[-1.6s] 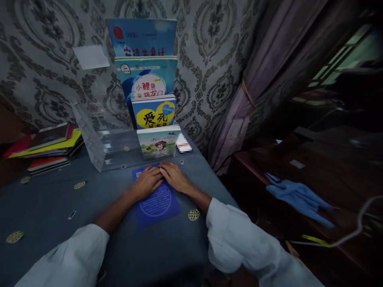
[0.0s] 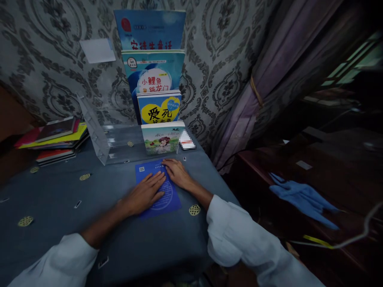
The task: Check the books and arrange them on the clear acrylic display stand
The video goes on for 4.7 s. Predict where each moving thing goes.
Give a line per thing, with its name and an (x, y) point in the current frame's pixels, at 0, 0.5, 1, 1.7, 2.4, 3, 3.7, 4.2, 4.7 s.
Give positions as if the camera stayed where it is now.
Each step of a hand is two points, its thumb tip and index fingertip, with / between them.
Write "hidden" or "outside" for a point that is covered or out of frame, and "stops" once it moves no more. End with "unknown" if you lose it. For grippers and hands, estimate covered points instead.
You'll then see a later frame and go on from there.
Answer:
left hand: (164, 193)/(168, 178) (153, 178)/(145, 164) (150, 200)/(147, 178) (156, 220)/(162, 201) (156, 220)/(162, 199) (147, 186)/(145, 166) (179, 241)/(185, 206) (178, 247)/(189, 217) (149, 177)/(146, 163)
right hand: (166, 168)/(159, 163) (165, 168)/(159, 163) (165, 168)/(159, 163) (140, 187)/(133, 184) (151, 173)/(153, 160) (160, 180)/(158, 168) (159, 179)/(159, 168) (159, 182)/(158, 169) (159, 184)/(158, 169)

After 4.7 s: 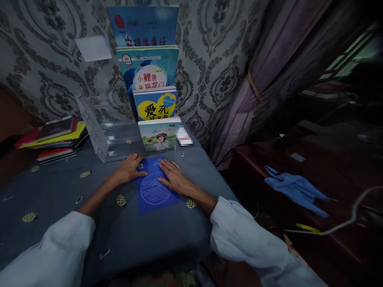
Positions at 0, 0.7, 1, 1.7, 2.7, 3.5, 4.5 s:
blue notice booklet: (157, 183) (155, 182) (153, 165) (159, 188) (157, 186) (157, 188) (158, 135)
left hand: (149, 172)/(145, 160) (142, 165)/(135, 164) (133, 152)/(130, 154) (151, 212)/(157, 210) (148, 213)/(154, 207) (151, 170)/(142, 164) (141, 136)/(142, 136)
right hand: (158, 179)/(157, 164) (159, 177)/(161, 157) (167, 164)/(165, 160) (161, 178)/(150, 178) (154, 205)/(150, 187) (156, 204)/(163, 167) (175, 136)/(174, 135)

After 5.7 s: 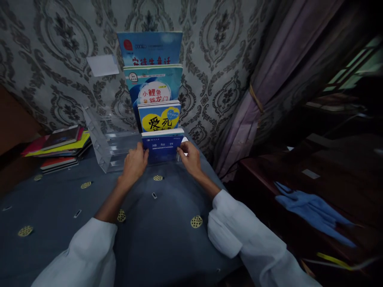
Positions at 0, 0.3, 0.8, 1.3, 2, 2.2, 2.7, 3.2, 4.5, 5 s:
left hand: (147, 150)/(144, 150) (147, 150)/(144, 149) (148, 152)/(145, 151) (149, 153)/(145, 152) (151, 152)/(143, 145) (152, 153)/(143, 144) (147, 155)/(138, 143) (70, 149)/(68, 148) unknown
right hand: (178, 148)/(179, 150) (179, 147)/(180, 141) (180, 149)/(175, 144) (178, 151)/(174, 144) (178, 149)/(176, 139) (178, 149)/(176, 140) (180, 150)/(179, 139) (178, 175)/(175, 166) (176, 176)/(172, 176) (176, 177)/(171, 177)

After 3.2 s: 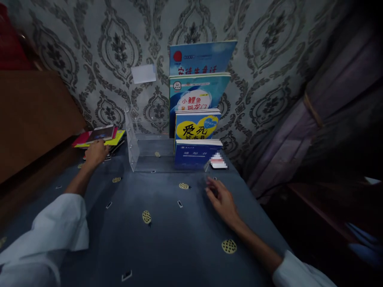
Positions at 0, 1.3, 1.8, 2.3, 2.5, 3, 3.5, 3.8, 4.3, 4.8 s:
glossy book with blue illustrated front and brown back: (101, 134) hidden (102, 136) (101, 139) (100, 142) (100, 152) (104, 182) (105, 181) (108, 195) (134, 212)
right hand: (207, 187)/(204, 177) (205, 188)/(199, 187) (204, 189)/(199, 188) (204, 189)/(198, 188) (204, 190)/(197, 188) (203, 191)/(196, 190) stops

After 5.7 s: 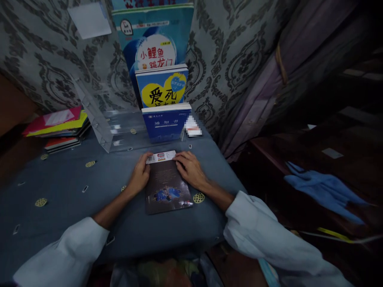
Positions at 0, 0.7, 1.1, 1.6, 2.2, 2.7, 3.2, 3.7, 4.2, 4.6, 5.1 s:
glossy book with blue illustrated front and brown back: (166, 181) (168, 181) (167, 182) (167, 182) (165, 180) (166, 178) (167, 180) (166, 181) (164, 180) (164, 181) (170, 196)
left hand: (148, 165)/(153, 154) (144, 163)/(147, 152) (146, 163)/(151, 156) (158, 169)/(160, 156) (174, 180)/(181, 165) (179, 204)/(192, 191) (182, 220)/(196, 214) (157, 161)/(163, 154) (150, 154)/(157, 151) (155, 167)/(160, 158) (157, 179)/(159, 169)
right hand: (177, 162)/(170, 161) (149, 172)/(143, 164) (164, 165)/(159, 157) (176, 152)/(168, 149) (175, 151)/(168, 149) (174, 152)/(168, 150) (172, 157)/(166, 153) (171, 163)/(165, 155) (146, 219)/(135, 200) (158, 224)/(150, 201) (175, 241)/(164, 217)

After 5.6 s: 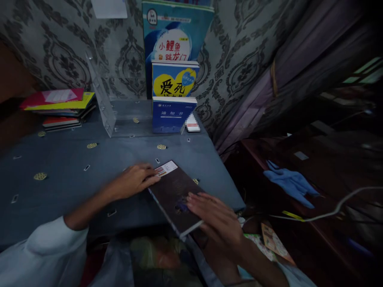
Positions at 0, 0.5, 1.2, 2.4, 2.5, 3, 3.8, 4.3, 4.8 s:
glossy book with blue illustrated front and brown back: (177, 198) (181, 153) (166, 162) stops
left hand: (159, 177)/(160, 175) (156, 164)/(154, 168) (155, 175)/(148, 175) (171, 150)/(174, 141) (173, 149)/(176, 141) (173, 149)/(177, 142) (173, 149)/(179, 144) (173, 152)/(181, 149) (173, 159)/(182, 155)
right hand: (198, 219)/(185, 204) (203, 149)/(200, 146) (176, 150)/(173, 144) (180, 146)/(179, 137) (180, 146)/(178, 137) (183, 147)/(177, 138) (182, 148)/(175, 144) (183, 154)/(175, 148) (185, 159)/(178, 157)

